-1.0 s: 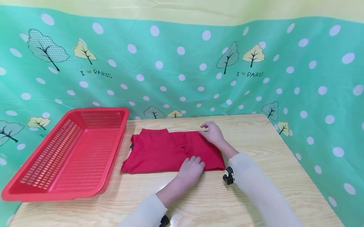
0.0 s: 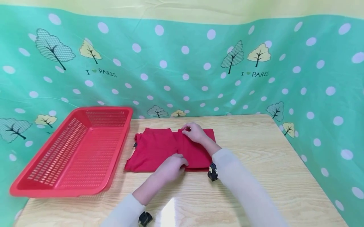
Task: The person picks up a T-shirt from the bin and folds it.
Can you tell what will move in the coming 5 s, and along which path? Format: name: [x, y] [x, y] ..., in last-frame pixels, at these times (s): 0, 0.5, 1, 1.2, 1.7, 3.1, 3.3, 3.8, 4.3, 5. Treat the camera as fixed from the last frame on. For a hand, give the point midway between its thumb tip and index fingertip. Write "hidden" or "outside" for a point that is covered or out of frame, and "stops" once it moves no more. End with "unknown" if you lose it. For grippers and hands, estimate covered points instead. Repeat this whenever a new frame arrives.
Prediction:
red T-shirt: [169, 150] [171, 150] [171, 150] [171, 150] [172, 151] [171, 150] [176, 150] [187, 148] [180, 145] hidden
left hand: [183, 169] [182, 168] [200, 165] [210, 169] [212, 169] [214, 164] [217, 162] [226, 155] [198, 153] unknown
right hand: [180, 131] [190, 130] [211, 129] [207, 135] [206, 133] [207, 129] [211, 126] [221, 116] [198, 111] unknown

